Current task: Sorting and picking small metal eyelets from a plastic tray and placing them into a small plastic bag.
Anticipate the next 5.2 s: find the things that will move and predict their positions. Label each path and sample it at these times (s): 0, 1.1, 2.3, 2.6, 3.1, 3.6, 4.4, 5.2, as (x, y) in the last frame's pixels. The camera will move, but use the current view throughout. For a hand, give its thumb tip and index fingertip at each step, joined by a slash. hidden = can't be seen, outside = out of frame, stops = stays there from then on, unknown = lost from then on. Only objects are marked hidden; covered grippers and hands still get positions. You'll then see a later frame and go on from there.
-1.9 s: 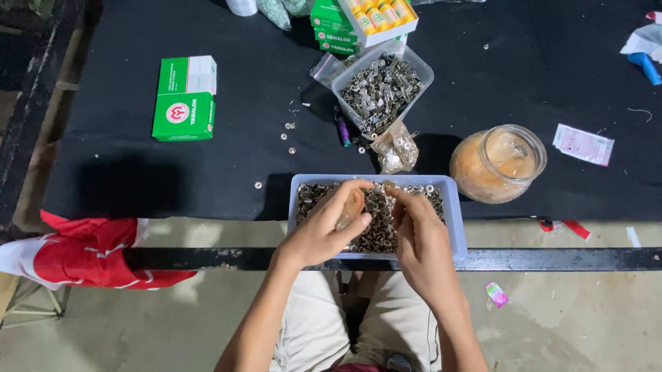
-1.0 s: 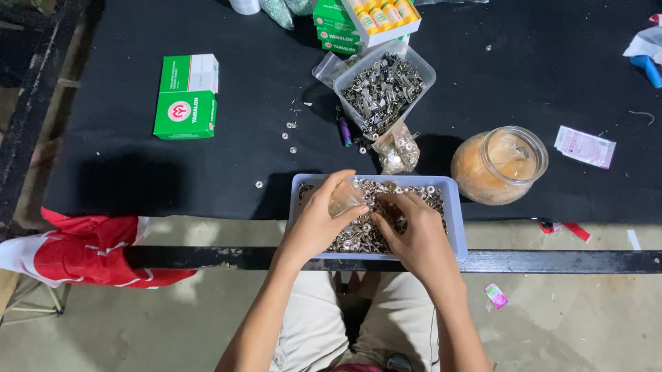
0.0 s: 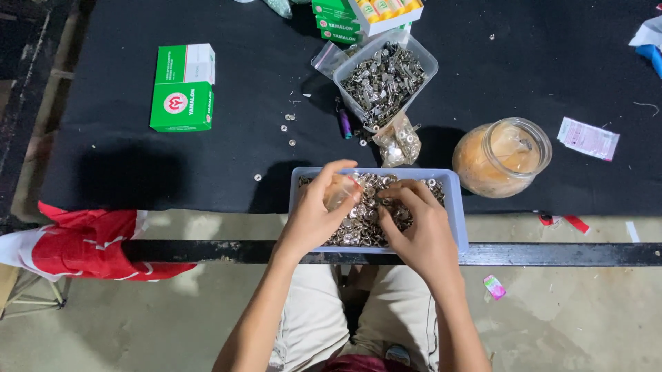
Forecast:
small clear plastic bag: (341, 192) (349, 200) (349, 203) stops
left hand: (357, 196)/(357, 163) (365, 211)/(369, 167) (363, 211)/(374, 187) (370, 213)/(379, 182) (370, 212)/(378, 178) (372, 220)/(376, 182) (363, 206)/(372, 187) (365, 206)/(375, 198)
right hand: (381, 207)/(378, 194) (380, 210)/(379, 200) (381, 207)/(378, 201) (378, 210)/(379, 203) (377, 215)/(379, 204) (385, 210)/(380, 209) (383, 208)/(378, 194) (381, 211)/(374, 204)

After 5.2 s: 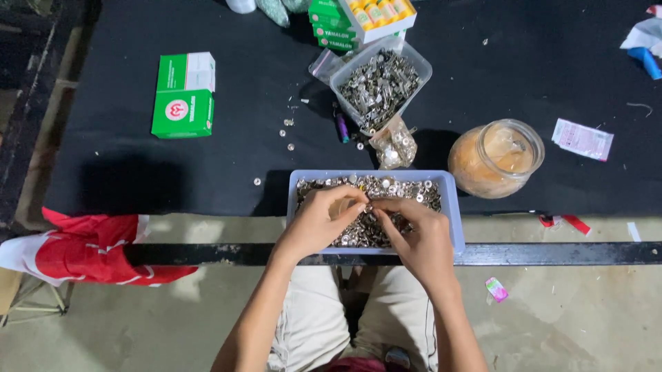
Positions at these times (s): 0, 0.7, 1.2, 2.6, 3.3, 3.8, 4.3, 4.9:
right hand: (376, 212)/(370, 205) (373, 215)/(371, 206) (373, 213)/(371, 202) (382, 205)/(376, 190) (387, 207)/(382, 197) (386, 213)/(383, 206) (385, 207)/(381, 202) (378, 214)/(372, 210)

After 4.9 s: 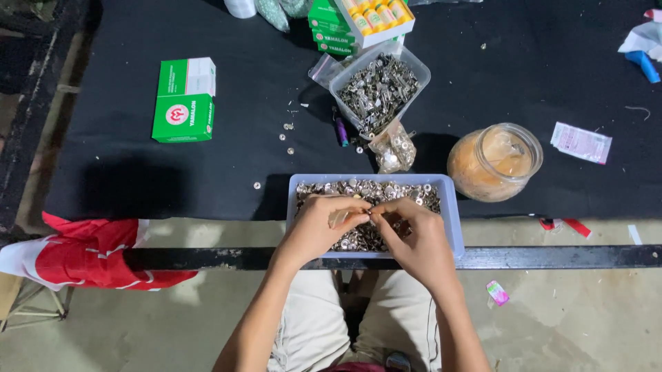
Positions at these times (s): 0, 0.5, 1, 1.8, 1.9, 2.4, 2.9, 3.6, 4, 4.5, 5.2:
small clear plastic bag: (340, 216) (340, 215) (341, 219) (353, 190) (343, 185) (346, 189) (358, 212) (355, 196) (356, 197) (347, 194) (353, 198)
left hand: (365, 220)/(371, 210) (366, 218)/(371, 212) (358, 229)/(360, 221) (358, 201)/(365, 194) (350, 196)/(353, 183) (359, 198)/(350, 191) (373, 225)/(371, 204) (360, 210)/(360, 206) (363, 208)/(365, 203) (356, 202)/(355, 198) (363, 212)/(365, 199)
right hand: (377, 218)/(371, 214) (374, 217)/(371, 210) (360, 225)/(355, 222) (391, 207)/(391, 205) (377, 225)/(377, 213) (382, 213)/(385, 210) (381, 215)/(385, 210) (371, 220)/(376, 198) (380, 217)/(376, 208) (391, 215)/(385, 196) (375, 213)/(375, 210)

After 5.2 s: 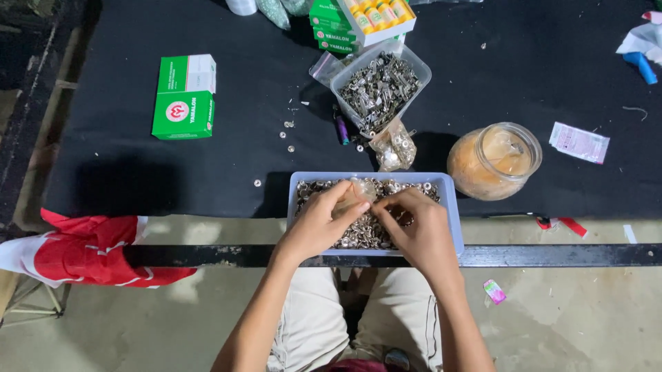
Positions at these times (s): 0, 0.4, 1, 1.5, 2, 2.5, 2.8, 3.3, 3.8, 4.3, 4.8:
small clear plastic bag: (355, 195) (357, 209) (343, 185) (354, 193) (355, 193) (355, 196) (351, 194) (346, 197) (346, 198) (346, 199) (349, 203)
left hand: (365, 209)/(366, 196) (373, 219)/(372, 200) (353, 195)/(347, 194) (361, 206)/(361, 202) (359, 206)/(358, 203) (362, 205)/(363, 200) (359, 204)/(357, 198) (362, 205)/(359, 200) (357, 208)/(357, 200) (359, 208)/(359, 200) (360, 213)/(362, 196)
right hand: (376, 211)/(376, 207) (383, 206)/(382, 203) (390, 204)/(384, 192) (383, 207)/(382, 197) (393, 201)/(395, 189) (383, 209)/(379, 201) (385, 203)/(384, 201) (388, 202)/(398, 190) (391, 201)/(386, 190) (390, 200)/(391, 186) (394, 204)/(383, 199)

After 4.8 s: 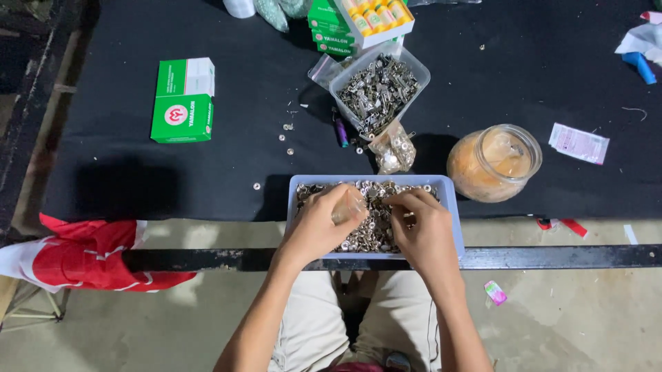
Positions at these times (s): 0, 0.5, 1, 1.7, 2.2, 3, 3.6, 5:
small clear plastic bag: (350, 206) (351, 209) (352, 210) (357, 218) (344, 197) (354, 208) (346, 196) (351, 203)
left hand: (361, 216)/(363, 199) (371, 225)/(365, 183) (373, 226)/(368, 190) (375, 238)/(375, 193) (359, 207)/(350, 179) (370, 221)/(371, 188) (357, 205)/(358, 185) (362, 207)/(370, 191)
right hand: (395, 207)/(383, 202) (386, 205)/(385, 202) (392, 199)/(388, 197) (375, 220)/(371, 203) (395, 204)/(392, 190) (378, 207)/(369, 201) (371, 233)/(374, 212) (372, 220)/(376, 195)

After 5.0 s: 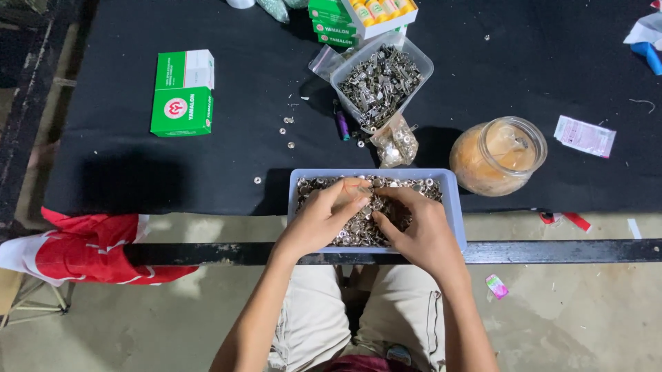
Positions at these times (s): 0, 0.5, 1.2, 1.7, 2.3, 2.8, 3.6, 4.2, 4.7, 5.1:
left hand: (362, 200)/(371, 184) (364, 199)/(370, 186) (365, 204)/(372, 185) (366, 213)/(371, 188) (362, 214)/(370, 191) (365, 215)/(371, 192) (363, 203)/(363, 187) (363, 206)/(366, 186) (362, 211)/(367, 192) (364, 213)/(369, 193)
right hand: (373, 214)/(377, 188) (387, 209)/(381, 193) (375, 218)/(376, 191) (380, 218)/(371, 207) (376, 217)/(378, 211) (382, 206)/(379, 203) (373, 223)/(371, 209) (384, 215)/(378, 209) (375, 222)/(374, 210) (374, 216)/(377, 210)

